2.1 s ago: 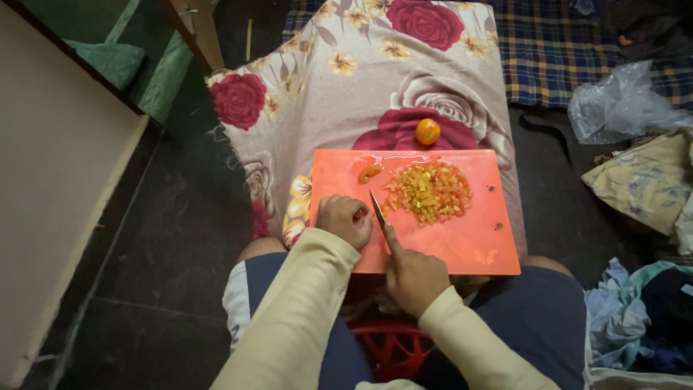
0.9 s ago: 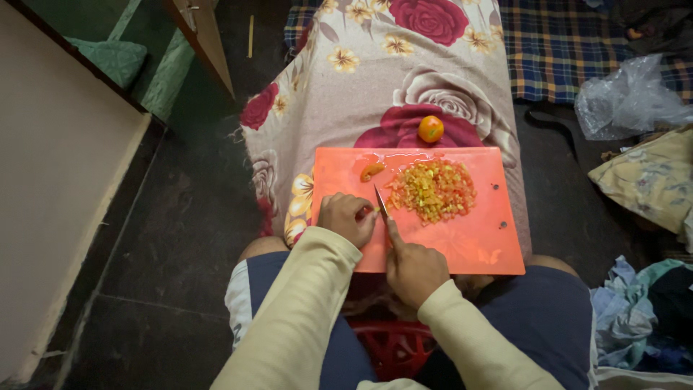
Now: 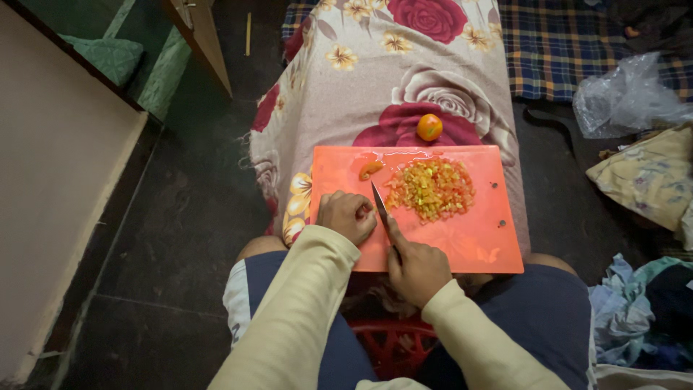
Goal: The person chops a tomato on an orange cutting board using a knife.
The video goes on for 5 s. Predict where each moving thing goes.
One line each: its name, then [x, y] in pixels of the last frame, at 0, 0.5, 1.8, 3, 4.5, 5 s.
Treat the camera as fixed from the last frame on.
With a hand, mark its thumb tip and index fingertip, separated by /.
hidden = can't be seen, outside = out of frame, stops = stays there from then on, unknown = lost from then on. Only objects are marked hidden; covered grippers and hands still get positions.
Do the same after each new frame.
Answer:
bunch of tomato strips: [366, 211] [367, 211] [366, 211] [373, 208] [381, 208] [380, 207]
right hand: [393, 252]/[390, 213] [391, 256]/[385, 220] [391, 255]/[386, 219] [403, 255]/[401, 217] stops

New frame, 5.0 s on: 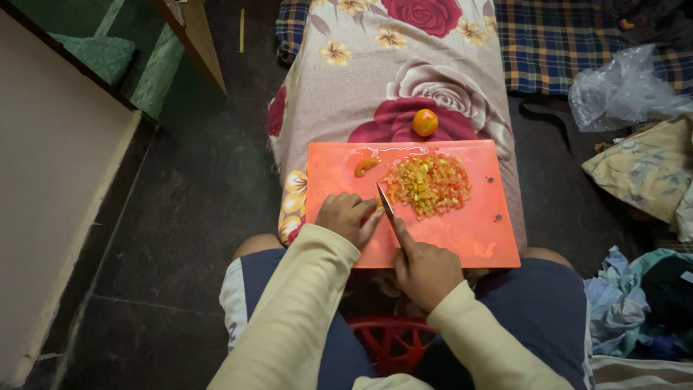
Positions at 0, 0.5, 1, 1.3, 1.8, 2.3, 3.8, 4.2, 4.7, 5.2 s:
black-handled kitchen knife: [394, 223] [392, 219] [389, 213] [399, 230] [393, 226] [389, 217] [414, 243] [409, 229] [404, 222] [400, 216]
left hand: [379, 214]/[376, 204] [379, 212]/[374, 206] [377, 213]/[374, 206] [378, 213]/[373, 206] [377, 213]/[373, 208] [378, 214]/[375, 207] [378, 223]/[383, 202] [378, 225]/[390, 207] stops
right hand: [401, 255]/[398, 214] [399, 254]/[395, 216] [397, 247]/[391, 211] [408, 259]/[400, 221] [399, 259]/[394, 220] [394, 250]/[391, 213] [420, 273]/[413, 228] [414, 259]/[413, 219] [408, 259]/[408, 219] [405, 250]/[404, 214]

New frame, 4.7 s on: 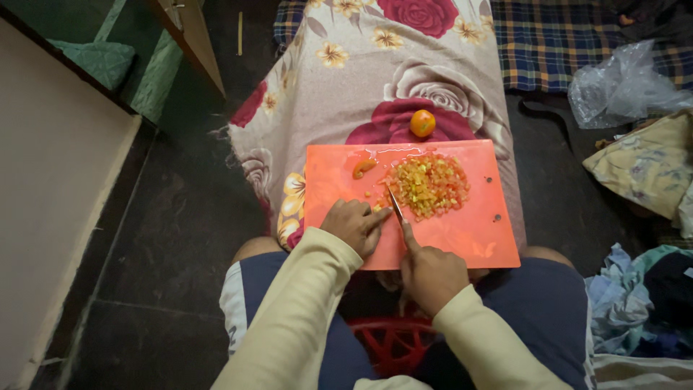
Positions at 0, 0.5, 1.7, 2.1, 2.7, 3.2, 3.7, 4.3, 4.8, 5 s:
black-handled kitchen knife: [403, 222] [400, 216] [404, 204] [404, 215] [407, 237] [403, 201] [406, 220] [406, 215] [400, 226] [408, 231]
left hand: [377, 229]/[389, 211] [377, 228]/[387, 211] [378, 226]/[379, 206] [386, 235]/[384, 214] [389, 239]/[387, 210] [383, 230]/[371, 204] [359, 219]/[358, 196] [350, 201]/[338, 180] [359, 185]/[351, 163] [370, 189]/[357, 163]
right hand: [408, 259]/[407, 220] [405, 250]/[403, 215] [411, 233]/[403, 195] [415, 247]/[407, 204] [412, 274]/[412, 231] [409, 231]/[406, 188] [411, 245]/[405, 202] [407, 243]/[409, 208] [406, 243]/[408, 209] [424, 248]/[417, 222]

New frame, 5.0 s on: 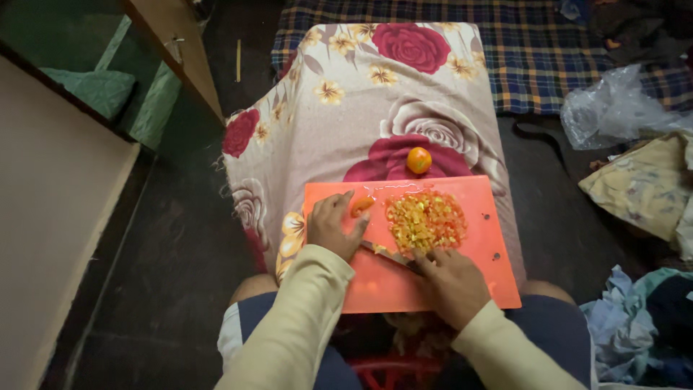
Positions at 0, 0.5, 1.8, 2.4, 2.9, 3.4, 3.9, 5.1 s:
black-handled kitchen knife: [406, 262] [419, 282] [419, 282] [419, 282] [401, 290] [401, 246] [402, 238] [382, 262]
whole orange tomato: [419, 160] [433, 167] [420, 64] stops
tomato wedge: [362, 205] [362, 205] [362, 205] [365, 260] [345, 238] [335, 202] [398, 242] [331, 211]
left hand: [366, 218]/[352, 192] [399, 253]/[371, 208] [442, 344]/[421, 283] [363, 264]/[359, 253] [342, 237]/[339, 233] [336, 204]/[332, 194] [397, 250]/[397, 236] [336, 211]/[328, 208]
right hand: [423, 278]/[414, 252] [427, 184]/[444, 148] [531, 117]/[561, 88] [427, 311]/[441, 305] [413, 306]/[423, 299] [412, 263]/[422, 254] [413, 260]/[421, 250] [391, 271]/[396, 277]

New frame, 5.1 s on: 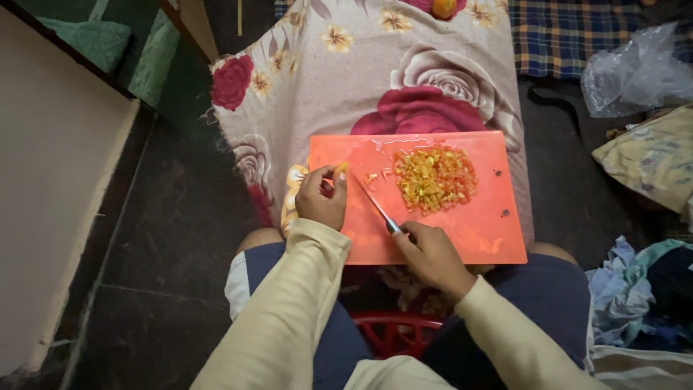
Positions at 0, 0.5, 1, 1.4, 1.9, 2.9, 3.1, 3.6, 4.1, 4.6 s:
black-handled kitchen knife: [390, 223] [408, 217] [400, 214] [402, 210] [410, 205] [410, 209] [410, 212] [410, 212] [408, 214] [406, 218]
tomato wedge: [339, 171] [354, 184] [367, 195] [365, 197] [363, 190] [364, 197] [366, 206] stops
left hand: [344, 172]/[335, 168] [358, 189]/[352, 177] [369, 201]/[362, 192] [366, 201]/[363, 192] [364, 200]/[358, 187] [363, 191]/[357, 187] [363, 201]/[359, 187] [365, 213]/[359, 202] stops
right hand: [398, 233]/[402, 240] [413, 230]/[410, 239] [404, 222]/[408, 230] [407, 217]/[412, 232] [414, 216]/[410, 212] [411, 219]/[412, 219] [412, 220]/[412, 219] [411, 220]/[411, 222] [410, 222]/[409, 221] [408, 226]/[408, 224]

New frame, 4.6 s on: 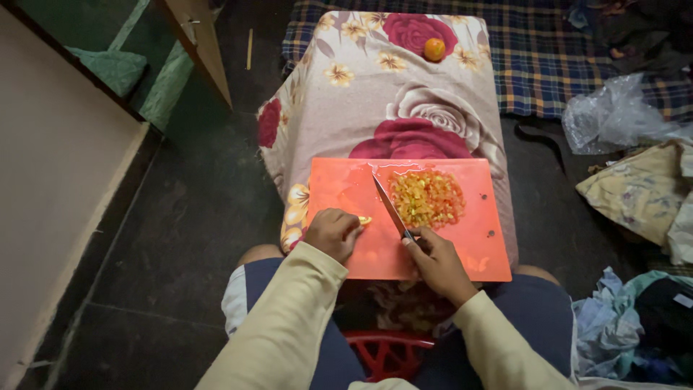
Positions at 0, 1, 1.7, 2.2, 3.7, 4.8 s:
black-handled kitchen knife: [404, 232] [405, 230] [406, 232] [407, 236] [424, 229] [427, 225]
right hand: [406, 242]/[406, 240] [407, 240]/[407, 238] [408, 241]/[408, 239] [408, 246]/[408, 231] [424, 236]/[443, 239] [424, 229]/[426, 232]

